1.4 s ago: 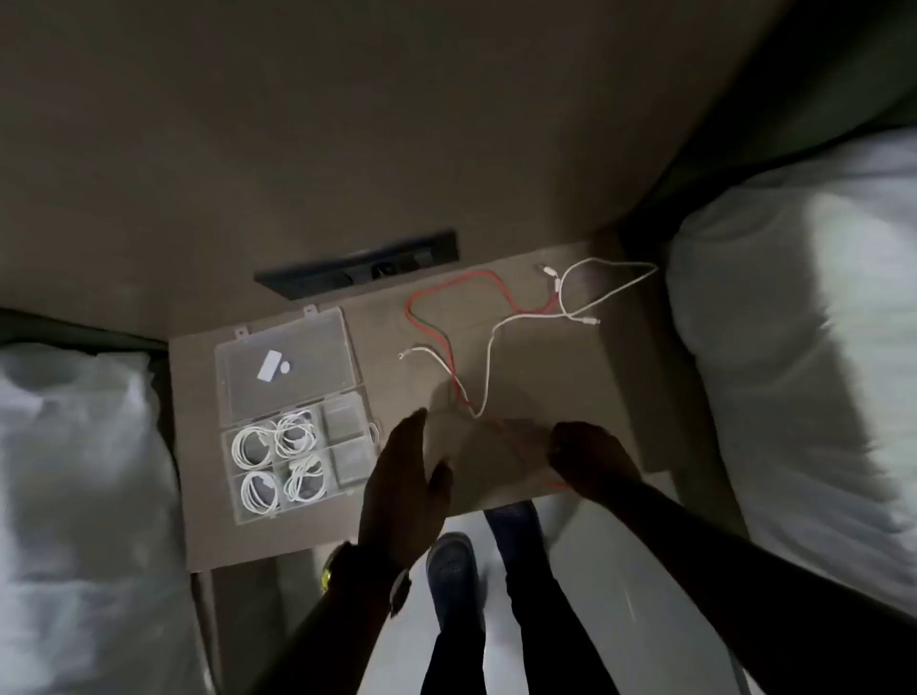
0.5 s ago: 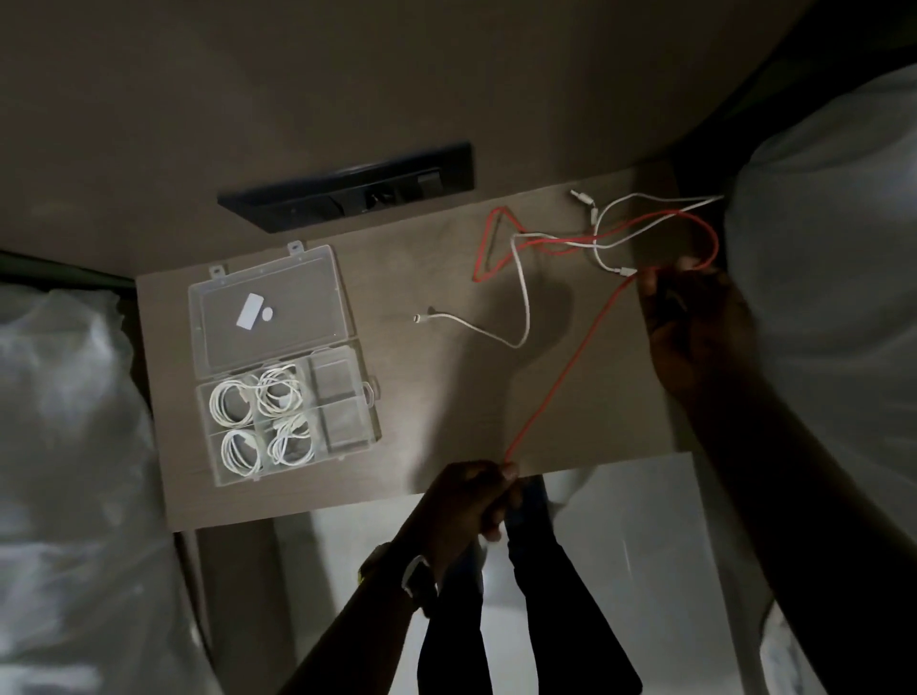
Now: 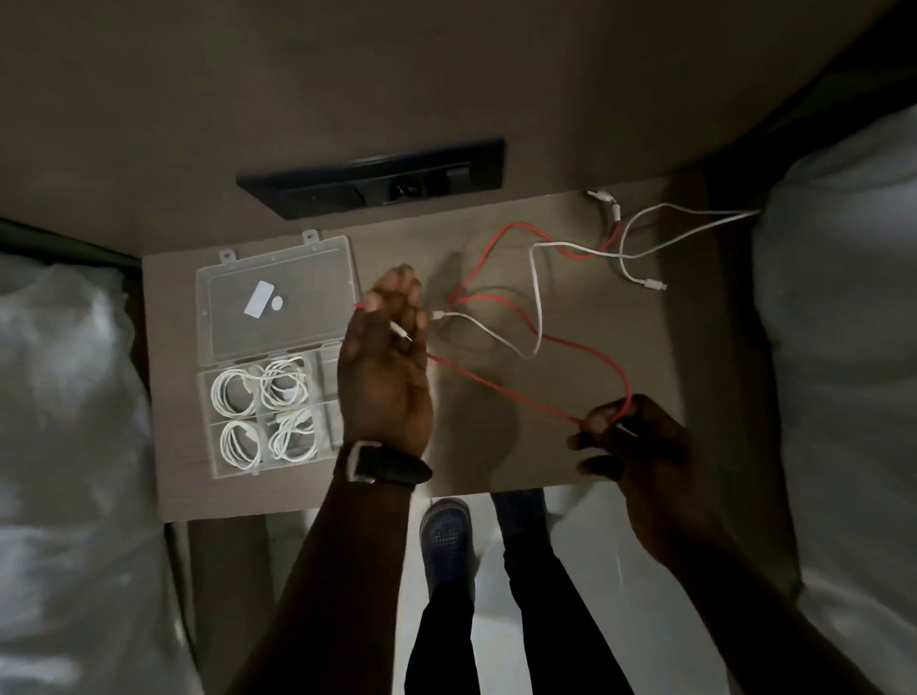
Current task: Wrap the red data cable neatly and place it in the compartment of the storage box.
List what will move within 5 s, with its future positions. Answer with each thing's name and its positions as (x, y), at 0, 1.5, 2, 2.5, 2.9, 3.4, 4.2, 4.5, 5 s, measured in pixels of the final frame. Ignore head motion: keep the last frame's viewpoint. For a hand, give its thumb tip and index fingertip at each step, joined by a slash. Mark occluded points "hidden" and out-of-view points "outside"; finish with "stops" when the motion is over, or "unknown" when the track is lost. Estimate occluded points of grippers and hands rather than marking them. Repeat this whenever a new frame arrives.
red data cable: (552, 341) (484, 347) (473, 349) (355, 299) (500, 376) (426, 401) (381, 423) (359, 442) (327, 469)
left hand: (392, 300)/(408, 280) (457, 309)/(485, 353) (464, 322)/(491, 345) (291, 269)/(303, 244) (480, 342)/(521, 411) (390, 370)/(431, 355) (416, 417)/(438, 403) (411, 448)/(443, 444) (351, 477)/(386, 473)
right hand: (595, 421)/(599, 428) (482, 290)/(484, 290) (484, 352)/(468, 348) (501, 352)/(465, 328) (514, 308)/(498, 300) (467, 423)/(465, 402) (416, 459)/(402, 416) (421, 472)/(410, 476) (364, 479)/(354, 463)

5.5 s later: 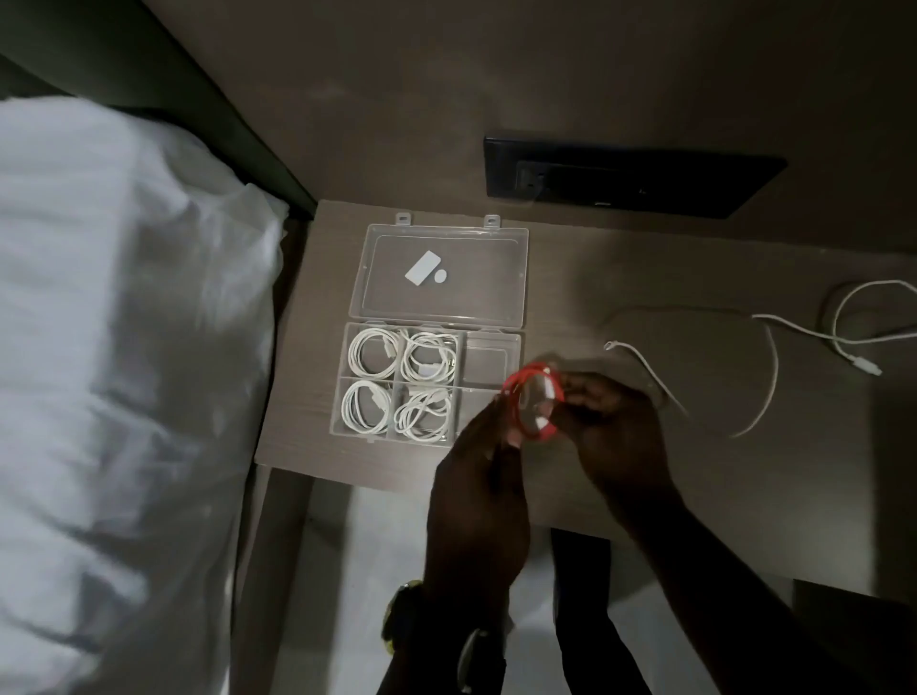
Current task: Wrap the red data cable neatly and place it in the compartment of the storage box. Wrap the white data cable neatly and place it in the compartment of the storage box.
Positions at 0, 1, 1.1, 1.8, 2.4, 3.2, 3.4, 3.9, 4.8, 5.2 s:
red data cable: (534, 400) (495, 358) (496, 359) (494, 361) (495, 359) (497, 364) (487, 370) (503, 356) stops
white data cable: (781, 320) (781, 320) (781, 320) (781, 320) (781, 320) (781, 320) (781, 320) (810, 316) (907, 386) (729, 376)
left hand: (510, 431)/(526, 386) (478, 378)/(467, 340) (480, 375)/(471, 340) (497, 390)/(478, 345) (495, 394)/(477, 347) (479, 394)/(476, 350) (478, 404)/(473, 370) (679, 422)/(694, 375) (677, 329)/(689, 304) (716, 379)/(753, 429)
right hand: (540, 408)/(540, 377) (508, 362)/(490, 339) (508, 361)/(496, 350) (516, 361)/(507, 352) (498, 394)/(501, 338) (511, 410)/(510, 354) (621, 405)/(617, 378) (714, 416)/(681, 402) (692, 460)/(655, 428) (713, 376)/(707, 369)

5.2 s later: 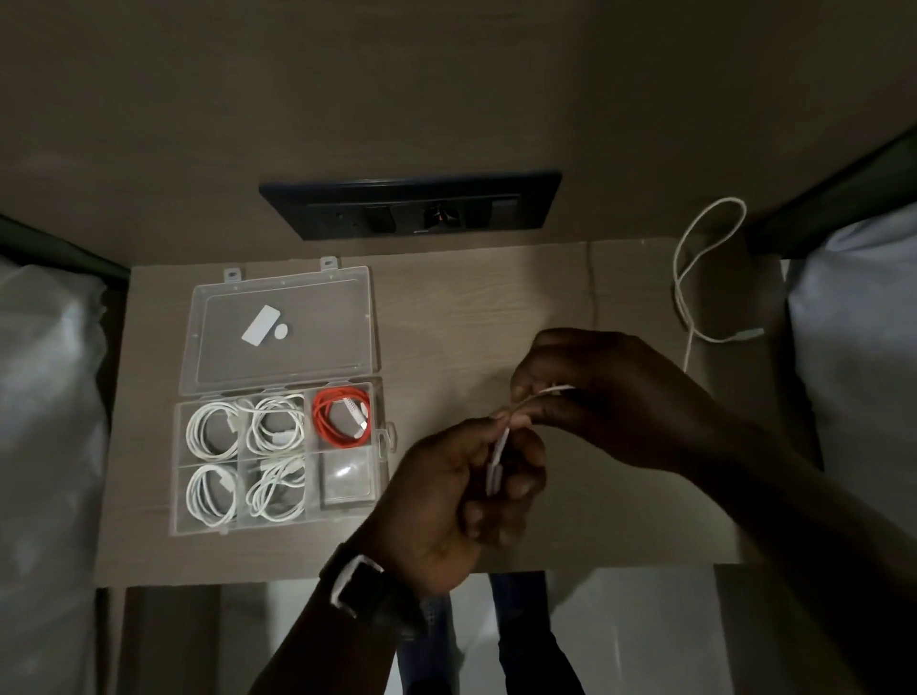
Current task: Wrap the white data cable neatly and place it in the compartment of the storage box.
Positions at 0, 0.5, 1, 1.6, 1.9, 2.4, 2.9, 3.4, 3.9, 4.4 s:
white data cable: (559, 390) (452, 476) (503, 452) (416, 453) (522, 531) (407, 464) (504, 568) (403, 559) (341, 500) (342, 483)
left hand: (513, 413)/(545, 464) (403, 374)/(431, 378) (452, 430)/(467, 486) (368, 371)/(388, 374) (509, 461)/(552, 519) (365, 398)/(400, 403) (500, 505)/(539, 605) (356, 489)/(400, 558) (279, 463)/(336, 498) (300, 481)/(312, 474)
right hand: (513, 408)/(513, 399) (486, 494)/(455, 480) (536, 405)/(509, 476) (509, 559)/(512, 572) (553, 483)/(543, 475) (497, 555)/(499, 579) (556, 491)/(557, 483) (418, 553)/(406, 542) (360, 482)/(340, 472) (356, 471)/(351, 455)

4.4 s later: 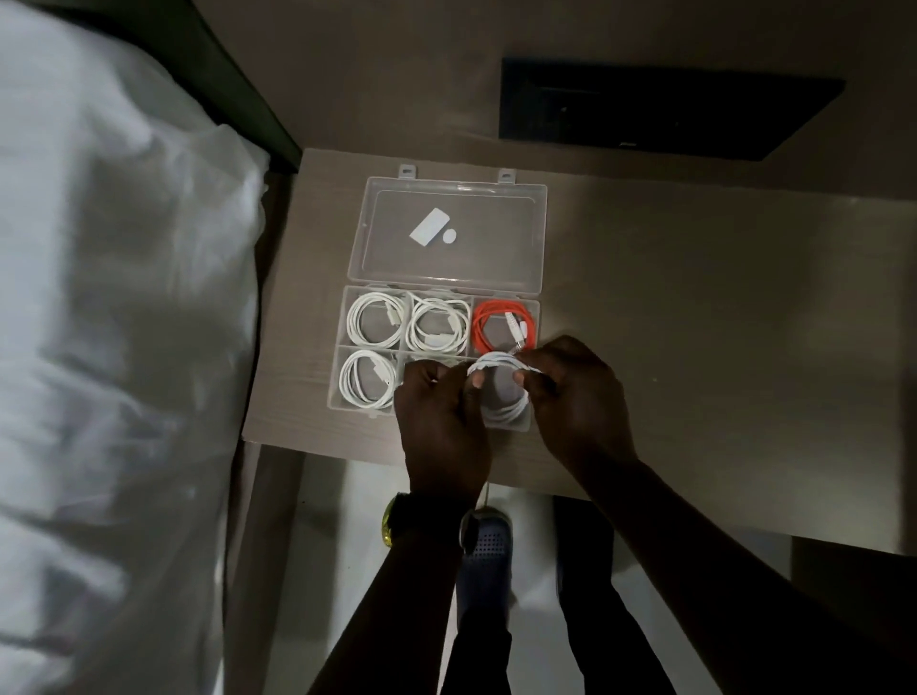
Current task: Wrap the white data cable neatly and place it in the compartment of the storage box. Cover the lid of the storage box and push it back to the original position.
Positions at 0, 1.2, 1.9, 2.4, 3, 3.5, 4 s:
red data cable: (503, 327) (503, 327) (503, 327) (503, 327) (503, 327) (572, 330) (586, 334)
white data cable: (500, 387) (495, 415) (499, 399) (501, 393) (501, 407) (563, 398) (564, 410)
clear plastic storage box with hinged lid: (438, 330) (438, 330) (438, 330) (438, 330) (443, 348) (506, 361) (518, 363)
left hand: (470, 373)/(476, 371) (462, 396)/(468, 387) (479, 406)/(486, 392) (464, 418)/(480, 385) (338, 358)/(352, 360) (412, 378)/(418, 359) (450, 421)/(436, 344)
right hand: (523, 376)/(518, 360) (540, 435)/(510, 399) (507, 467)/(494, 429) (521, 449)/(499, 400) (559, 234)/(551, 244) (552, 442)/(549, 359) (550, 439)/(558, 357)

